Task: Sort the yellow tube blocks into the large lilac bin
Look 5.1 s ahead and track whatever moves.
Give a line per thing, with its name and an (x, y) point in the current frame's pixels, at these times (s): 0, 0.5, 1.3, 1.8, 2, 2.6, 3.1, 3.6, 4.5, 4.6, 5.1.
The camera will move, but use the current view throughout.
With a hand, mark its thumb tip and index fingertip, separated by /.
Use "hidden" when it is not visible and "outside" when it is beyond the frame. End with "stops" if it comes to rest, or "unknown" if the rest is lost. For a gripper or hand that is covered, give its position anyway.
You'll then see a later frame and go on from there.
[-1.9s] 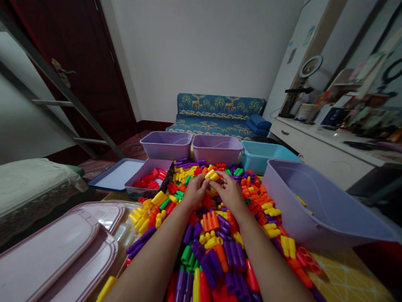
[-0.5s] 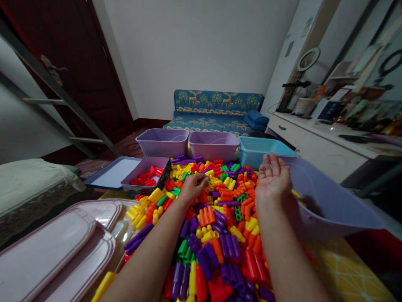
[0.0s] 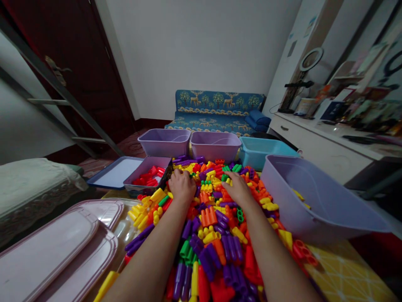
green tube block: hidden hidden hidden hidden hidden (214, 175) (222, 173) (220, 175) (217, 177) (213, 178) (212, 177)
left hand: (191, 177)/(188, 174) (199, 179)/(193, 176) (205, 184)/(213, 177) (204, 178)/(198, 175) (207, 184)/(205, 173) (207, 179)/(207, 168) (200, 171)/(202, 174) (206, 183)/(200, 182) (197, 171)/(198, 174) stops
right hand: (224, 181)/(223, 172) (222, 182)/(222, 177) (214, 184)/(210, 171) (217, 179)/(221, 177) (212, 180)/(218, 172) (215, 182)/(212, 167) (218, 176)/(218, 175) (220, 186)/(216, 180) (218, 176)/(216, 175) (216, 177)/(215, 173) (215, 178)/(213, 176)

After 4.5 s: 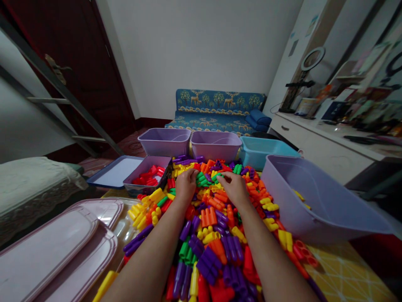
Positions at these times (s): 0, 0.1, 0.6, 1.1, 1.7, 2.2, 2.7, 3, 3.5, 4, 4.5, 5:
green tube block: (217, 177) (214, 178) (212, 177) (222, 173) (243, 155) (250, 148) hidden hidden hidden hidden hidden hidden
bunch of mixed-color tube blocks: hidden hidden hidden hidden hidden hidden hidden hidden outside outside (217, 265) (225, 200)
left hand: (197, 171)/(199, 174) (198, 171)/(200, 175) (197, 172)/(200, 172) (208, 176)/(209, 179) (211, 182)/(212, 184) (209, 183)/(211, 172) (222, 179)/(221, 169) (216, 178)/(218, 174) (214, 199)/(215, 189) outside outside/(218, 255) (218, 213)/(223, 187)
right hand: (218, 176)/(217, 175) (216, 177)/(215, 173) (215, 178)/(214, 176) (226, 171)/(221, 166) (240, 158)/(248, 154) (245, 148)/(253, 150) (240, 148)/(252, 141) (217, 180)/(217, 175) (221, 198)/(222, 184) outside (237, 299)/(221, 259) (235, 214)/(232, 187)

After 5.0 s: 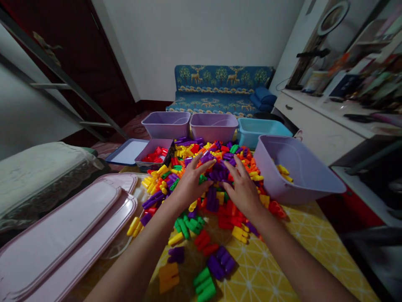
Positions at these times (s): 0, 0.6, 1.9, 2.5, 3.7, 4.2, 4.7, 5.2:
green tube block: hidden hidden (214, 163) (222, 160) (244, 126) hidden hidden hidden
bunch of mostly green tube blocks: (198, 239) (192, 237) (205, 171) hidden hidden hidden hidden hidden
left hand: (211, 180)/(215, 161) (180, 263)/(181, 231) (206, 181)/(211, 162) (210, 159)/(209, 150) (220, 157)/(217, 146) (222, 158)/(217, 148) (207, 167)/(211, 159) (208, 164)/(210, 160)
right hand: (224, 181)/(223, 161) (205, 262)/(202, 225) (213, 165)/(211, 151) (221, 162)/(227, 150) (251, 121)/(255, 117) (230, 156)/(230, 151) (216, 165)/(211, 156) (213, 165)/(210, 156)

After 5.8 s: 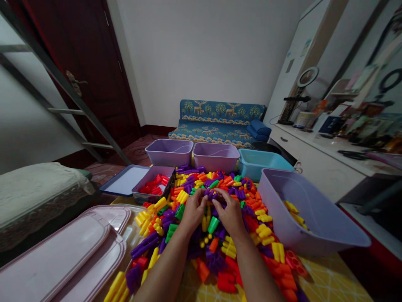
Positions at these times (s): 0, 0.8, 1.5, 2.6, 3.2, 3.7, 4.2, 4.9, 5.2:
purple tube block: (210, 194) (208, 192) (208, 193) (207, 181) hidden hidden hidden hidden hidden
right hand: (215, 200)/(213, 190) (214, 200)/(214, 189) (213, 201)/(211, 191) (208, 186)/(211, 175) (223, 185)/(221, 180) (218, 194)/(218, 185) (212, 195)/(206, 182) (210, 184)/(210, 175) (208, 184)/(208, 178)

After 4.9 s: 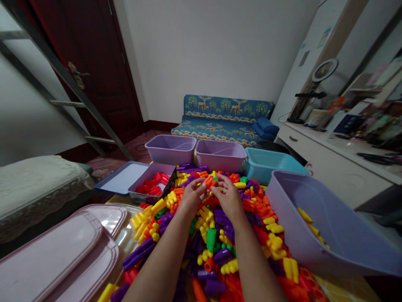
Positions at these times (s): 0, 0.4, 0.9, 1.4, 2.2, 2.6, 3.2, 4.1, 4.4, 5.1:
orange tube block: (209, 180) (211, 184) (221, 151) (222, 152) hidden hidden hidden hidden hidden hidden
orange tube block: hidden hidden (201, 175) (201, 175) (205, 174) (203, 176) (228, 151) hidden hidden hidden
purple tube block: hidden hidden (219, 214) (219, 214) (219, 214) (219, 214) (219, 214) (222, 216) (222, 202) (218, 199)
left hand: (210, 183)/(205, 179) (213, 185)/(212, 182) (209, 183)/(207, 178) (182, 174)/(192, 171) (185, 175)/(194, 171) (185, 174)/(195, 171) (185, 175)/(195, 172) (185, 175)/(195, 173) (194, 176)/(201, 173) (214, 206)/(219, 189)
right hand: (213, 187)/(214, 176) (212, 187)/(211, 179) (217, 155)/(220, 148) (215, 160)/(224, 148) (214, 176)/(210, 167) (209, 176)/(208, 174) (225, 154)/(233, 147) (224, 224)/(215, 207) (218, 206)/(217, 193) (219, 204)/(217, 192)

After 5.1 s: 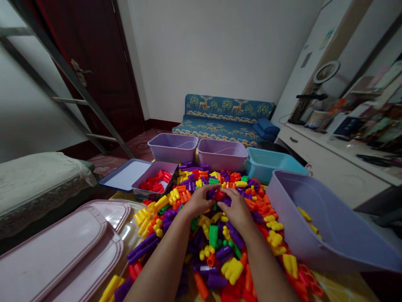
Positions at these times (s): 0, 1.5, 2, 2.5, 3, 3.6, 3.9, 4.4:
purple tube block: (220, 196) (188, 148) hidden hidden hidden hidden hidden hidden
left hand: (216, 203)/(221, 187) (188, 142)/(185, 138) (196, 152)/(197, 149) (209, 216)/(213, 206) stops
right hand: (221, 201)/(219, 190) (217, 202)/(214, 194) (217, 201)/(214, 194) (215, 202)/(213, 194) (215, 206)/(210, 195) (215, 206)/(210, 197) (215, 207)/(210, 197) (216, 210)/(210, 199)

